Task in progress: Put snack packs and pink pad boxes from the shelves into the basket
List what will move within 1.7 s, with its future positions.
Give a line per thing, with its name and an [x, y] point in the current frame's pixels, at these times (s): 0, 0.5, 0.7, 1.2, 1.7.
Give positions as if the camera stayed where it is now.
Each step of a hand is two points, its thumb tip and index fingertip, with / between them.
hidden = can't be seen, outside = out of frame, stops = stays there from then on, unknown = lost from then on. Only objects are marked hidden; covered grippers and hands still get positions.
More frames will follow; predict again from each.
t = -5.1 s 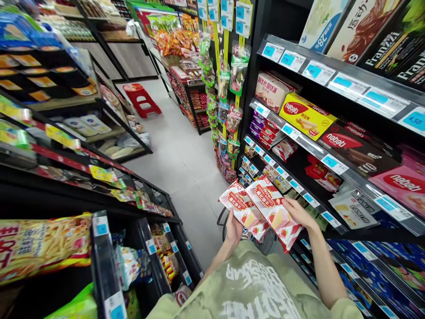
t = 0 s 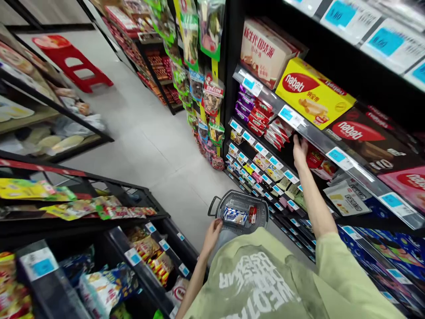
left hand: [222, 221]/[222, 219] [228, 233]/[229, 230] [229, 227]/[231, 225] [227, 225]/[228, 223] [227, 225]/[228, 223]
right hand: [296, 141]/[298, 135] [249, 224]/[247, 214] [242, 222]/[243, 211] [235, 222]/[237, 212] [236, 223]/[237, 217]

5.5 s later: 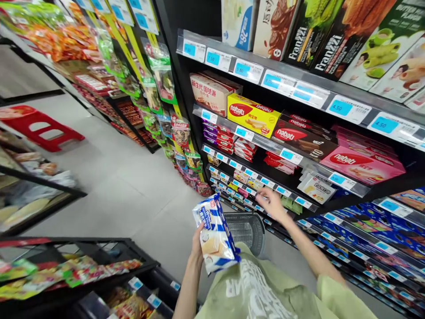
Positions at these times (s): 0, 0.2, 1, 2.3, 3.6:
blue and white striped wafer pack: [214, 233] [219, 219] [258, 208] [273, 170] [264, 158]
blue and white striped wafer pack: [220, 234] [214, 222] [219, 224] [214, 245] [215, 243]
left hand: [208, 222]/[212, 222] [211, 211]/[214, 209] [218, 215]/[215, 215] [210, 235]/[209, 232] [213, 232]/[211, 230]
right hand: [258, 195]/[258, 191] [233, 236]/[234, 227] [263, 231]/[268, 221] [277, 181]/[276, 175] [265, 156]/[268, 156]

